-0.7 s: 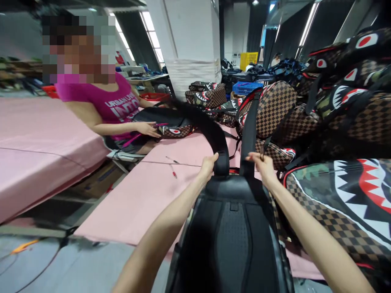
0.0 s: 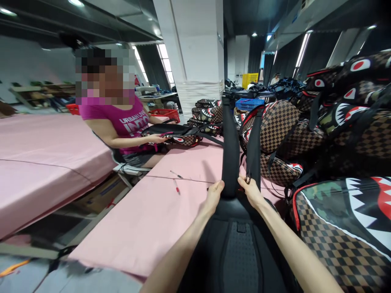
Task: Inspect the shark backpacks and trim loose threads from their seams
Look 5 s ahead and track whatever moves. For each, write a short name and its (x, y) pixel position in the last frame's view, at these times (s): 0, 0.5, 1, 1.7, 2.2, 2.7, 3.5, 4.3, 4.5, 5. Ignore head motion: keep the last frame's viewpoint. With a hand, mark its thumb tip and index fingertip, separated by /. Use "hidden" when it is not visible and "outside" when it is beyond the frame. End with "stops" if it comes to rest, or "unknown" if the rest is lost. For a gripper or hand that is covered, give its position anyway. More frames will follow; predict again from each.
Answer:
shark backpack with black padded back: (237, 244) (236, 246) (234, 252) (239, 290) outside outside outside outside outside outside
black thread snips: (248, 178) (249, 167) (247, 179) (272, 168) (262, 222) (254, 291) outside (260, 226) (253, 231) (256, 234)
left hand: (226, 180)/(228, 185) (223, 186)/(226, 187) (221, 176)/(221, 183) (219, 157)/(218, 155) (233, 226)/(231, 216) (235, 247)/(229, 256) (248, 256)/(248, 263) (238, 243)/(239, 242) (236, 243)/(237, 236) (237, 240)/(237, 237)
right hand: (237, 177)/(240, 182) (239, 165)/(240, 173) (236, 177)/(239, 188) (259, 172)/(255, 171) (265, 223)/(256, 218) (255, 264)/(254, 270) (258, 280)/(253, 277) (260, 235)/(257, 222) (253, 240)/(250, 231) (248, 240)/(248, 238)

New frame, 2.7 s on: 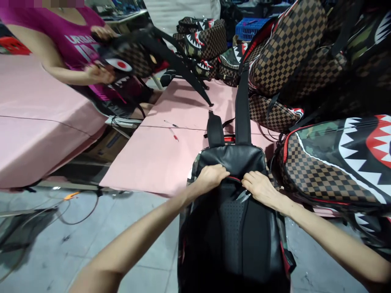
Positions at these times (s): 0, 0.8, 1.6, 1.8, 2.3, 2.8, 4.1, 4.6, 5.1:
shark backpack with black padded back: (233, 218) (235, 219) (236, 216) (234, 214) (234, 212) (234, 218) (232, 283) (235, 279) (239, 275)
black thread snips: (244, 196) (248, 205) (253, 160) (246, 163) (249, 165) (251, 166) hidden hidden hidden
left hand: (230, 173)/(225, 179) (241, 179)/(241, 183) (233, 172)/(234, 171) (231, 172)/(232, 167) (232, 169)/(232, 167) (228, 181)/(228, 180) (237, 272)/(242, 282) (230, 246)/(222, 263) (225, 227)/(223, 229)
right hand: (246, 183)/(245, 186) (247, 191)/(243, 190) (253, 165)/(251, 157) (246, 169)/(244, 163) (242, 169)/(242, 168) (248, 172)/(247, 170) (260, 233)/(261, 229) (257, 234)/(257, 229) (259, 235)/(259, 232)

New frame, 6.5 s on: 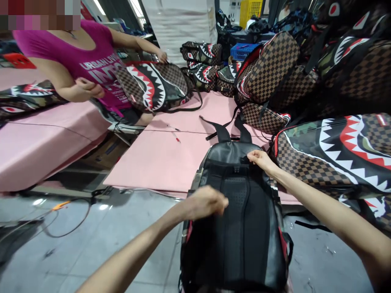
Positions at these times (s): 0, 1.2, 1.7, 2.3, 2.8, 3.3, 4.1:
shark backpack with black padded back: (235, 216) (230, 197) (229, 196) (231, 200) (231, 206) (230, 196) (235, 193)
black thread snips: hidden hidden hidden (265, 141) (270, 154) (266, 146) (285, 142)
right hand: (245, 157)/(247, 158) (234, 161)/(232, 159) (234, 161)/(230, 160) (260, 144)/(259, 143) (268, 157)/(269, 153) (258, 144)/(261, 152) (272, 147)/(263, 149)

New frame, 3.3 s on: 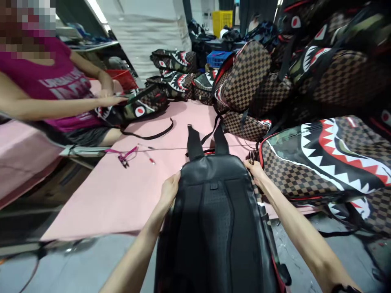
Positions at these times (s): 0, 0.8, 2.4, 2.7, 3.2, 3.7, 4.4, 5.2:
shark backpack with black padded back: (217, 226) (221, 226) (226, 236) (234, 249) (232, 251) (225, 237) (221, 238) (224, 241)
black thread snips: (251, 159) (270, 163) (250, 188) (249, 195) (255, 191) (275, 203) (273, 205) (278, 212)
right hand: (242, 157)/(246, 165) (255, 173)/(245, 173) (238, 184)/(241, 199) (238, 192)/(229, 196) (247, 192)/(238, 188) (266, 203)/(261, 203) (265, 204)/(260, 204) (267, 213)/(264, 208)

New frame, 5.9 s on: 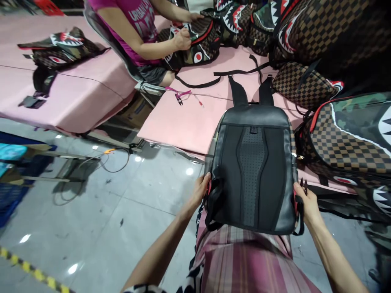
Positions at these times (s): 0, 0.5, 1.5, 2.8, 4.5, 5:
shark backpack with black padded back: (254, 169) (257, 164) (260, 167) (252, 174) (248, 171) (261, 153)
black thread snips: (304, 187) (310, 192) (323, 204) (315, 207) (271, 94) (219, 106)
left hand: (210, 175)/(210, 185) (214, 189)/(210, 176) (210, 160)/(212, 167) (221, 172)/(217, 162) (203, 169)/(206, 165) (202, 145)/(204, 138)

